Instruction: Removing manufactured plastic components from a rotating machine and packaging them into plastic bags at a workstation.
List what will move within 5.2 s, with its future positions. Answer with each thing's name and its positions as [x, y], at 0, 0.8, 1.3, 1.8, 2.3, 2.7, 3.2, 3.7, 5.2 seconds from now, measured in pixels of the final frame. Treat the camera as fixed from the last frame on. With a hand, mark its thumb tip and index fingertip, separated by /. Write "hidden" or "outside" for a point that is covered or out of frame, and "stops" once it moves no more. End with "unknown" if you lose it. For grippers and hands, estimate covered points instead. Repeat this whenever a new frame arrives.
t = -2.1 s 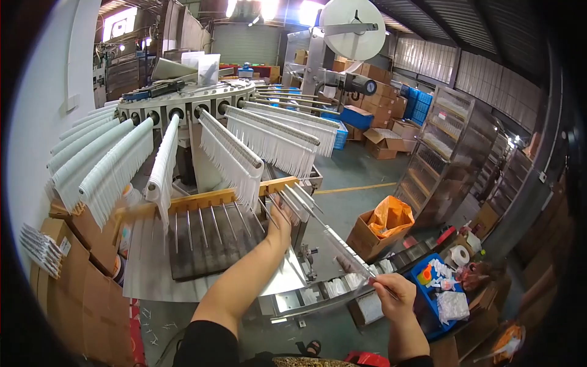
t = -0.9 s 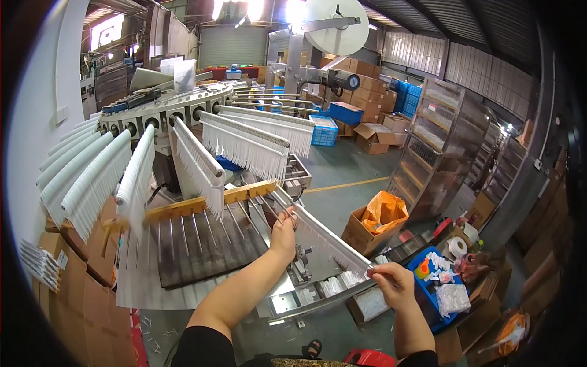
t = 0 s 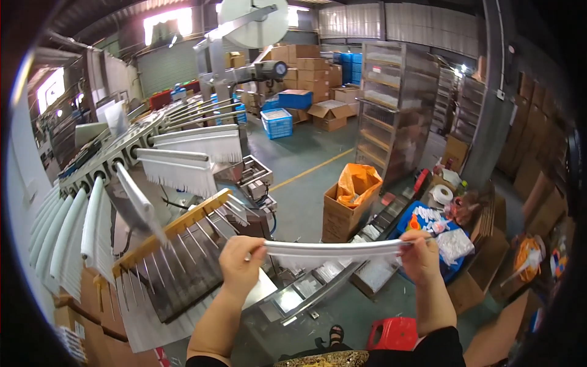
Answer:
thin metal transfer rod: [336, 245] [343, 194] [318, 115] [306, 111] [268, 113] [220, 122] [215, 123] [278, 122] [218, 110]
bunch of white floss picks: [332, 255] [335, 204] [303, 109] [294, 104] [260, 111] [207, 117] [207, 117] [197, 134] [197, 134]
left hand: [262, 247]/[262, 242] [270, 274]/[257, 238] [183, 313]/[180, 312] [177, 314]/[181, 328] [186, 314]/[169, 312] [184, 313]/[162, 309] [184, 310]/[168, 305] [186, 312]/[170, 306] [223, 302]/[213, 291]
right hand: [422, 239]/[407, 238] [419, 194]/[409, 196] [378, 115]/[368, 117] [356, 107]/[348, 108] [323, 102]/[315, 106] [266, 109]/[260, 114] [259, 114]/[255, 120] [323, 115]/[318, 115] [250, 98]/[240, 104]

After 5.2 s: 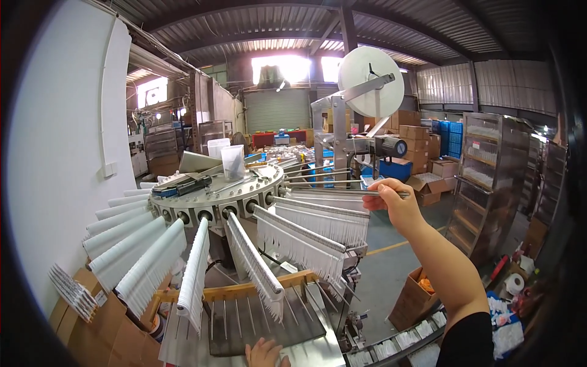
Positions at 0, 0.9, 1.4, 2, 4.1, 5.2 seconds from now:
thin metal transfer rod: [349, 192] [411, 201] [458, 261] [387, 312] hidden hidden
wooden rack with metal prongs: [237, 291] [237, 291] [237, 291] [237, 291] outside [72, 266]
left hand: [284, 359]/[280, 347] [282, 357]/[279, 346] [321, 347]/[311, 322] [321, 279]/[326, 275] unknown
right hand: [381, 186]/[371, 190] [448, 200]/[438, 201] [469, 261]/[468, 263] [415, 335]/[416, 328] [247, 361]/[243, 340] [100, 269]/[98, 269]

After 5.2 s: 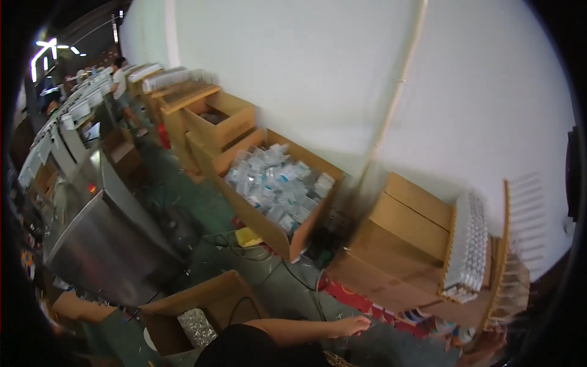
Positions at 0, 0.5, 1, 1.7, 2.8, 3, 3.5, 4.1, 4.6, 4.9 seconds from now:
wooden rack with metal prongs: [504, 257] [532, 282] [522, 302] [497, 284] hidden hidden hidden hidden hidden hidden
wooden pronged rack of floss picks: hidden hidden [441, 238] [435, 234] [389, 230] [387, 237] [397, 276] [419, 311] outside outside
left hand: [369, 324]/[371, 322] [375, 299]/[377, 301] [406, 276]/[410, 282] [417, 292]/[419, 280] [321, 240]/[326, 252] [312, 245]/[315, 255] [342, 238]/[334, 244] [391, 241]/[419, 211] [462, 281]/[472, 281] unknown

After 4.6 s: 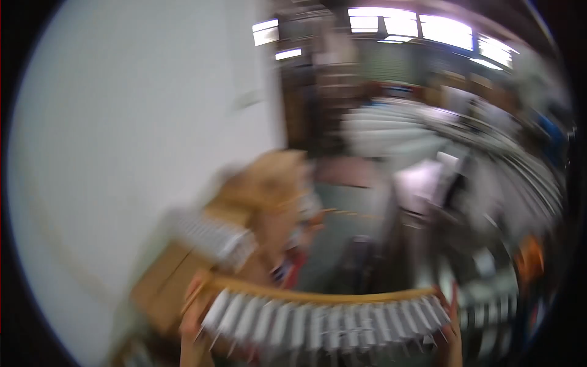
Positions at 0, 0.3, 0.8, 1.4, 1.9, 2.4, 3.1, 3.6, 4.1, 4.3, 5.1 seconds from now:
thin metal transfer rod: hidden hidden hidden hidden hidden hidden [505, 255] [471, 313] [473, 300] [473, 300] [479, 294]
wooden pronged rack of floss picks: [323, 300] [384, 308] [456, 276] [468, 216] [448, 228] [451, 221] stops
bunch of white floss picks: hidden [478, 258] [478, 258] hidden hidden hidden [516, 246] [491, 307] [487, 308] [494, 309] [490, 296]
left hand: [216, 279]/[219, 266] [348, 247]/[360, 242] [386, 256]/[393, 251] [389, 241]/[392, 236] [353, 247]/[355, 243] [407, 294]/[398, 284] [446, 292]/[444, 291] [451, 300]/[452, 300] [429, 236]/[432, 229] [430, 235]/[434, 230] [439, 274]/[444, 265]
right hand: [440, 320]/[437, 280] outside/[475, 320] [508, 312]/[514, 275] [525, 230]/[515, 200] [517, 234]/[505, 208] [502, 258]/[500, 247] [501, 274]/[502, 270] [496, 328]/[495, 323] [484, 335]/[489, 330] [485, 334]/[490, 329] [484, 339]/[490, 333]

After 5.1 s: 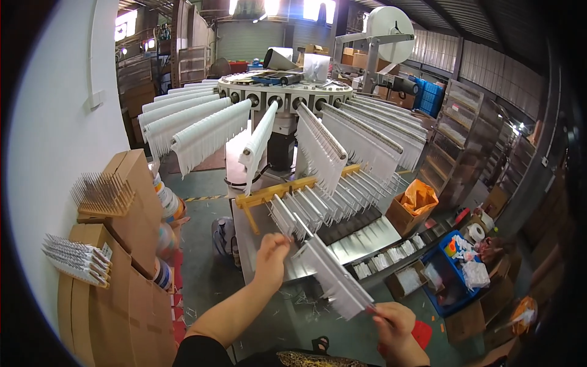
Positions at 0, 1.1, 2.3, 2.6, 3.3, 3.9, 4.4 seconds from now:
thin metal transfer rod: [338, 266] [336, 267] [415, 279] [444, 249] [436, 131] [411, 114] [377, 106]
bunch of white floss picks: [334, 277] [328, 271] [415, 281] [442, 249] [444, 130] [416, 116] [381, 109]
left hand: [285, 245]/[287, 235] [287, 232]/[290, 226] [353, 270]/[370, 238] [372, 266]/[378, 235] [338, 256]/[332, 239] stops
right hand: [369, 317]/[374, 311] [366, 314]/[374, 308] [472, 300]/[465, 297] [488, 270]/[481, 269] [469, 144]/[465, 144] [440, 120]/[435, 120] [406, 106]/[401, 108]

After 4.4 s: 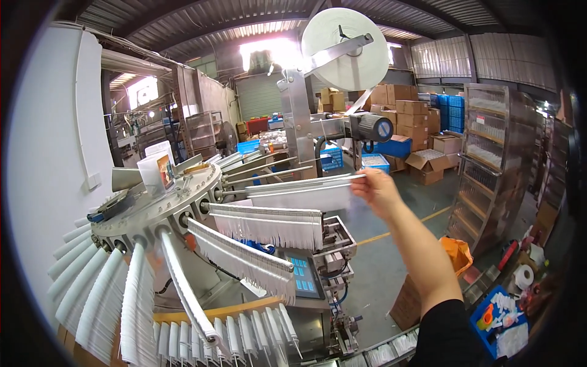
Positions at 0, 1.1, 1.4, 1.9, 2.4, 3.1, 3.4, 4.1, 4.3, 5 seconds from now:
thin metal transfer rod: [308, 184] [292, 190] [366, 190] [373, 366] outside outside outside outside outside outside
bunch of white floss picks: [301, 196] [279, 196] [273, 195] [273, 195] hidden hidden hidden hidden hidden hidden
bunch of white floss picks: hidden hidden hidden hidden hidden [166, 345] outside outside outside outside
left hand: outside outside outside outside outside [153, 340]/[158, 337] [158, 344]/[163, 335] [161, 355]/[170, 355] [168, 348]/[174, 342] [164, 322]/[174, 319]
right hand: [367, 168]/[359, 173] [343, 177]/[341, 182] [415, 186]/[409, 188] [433, 350]/[426, 350] outside outside unknown

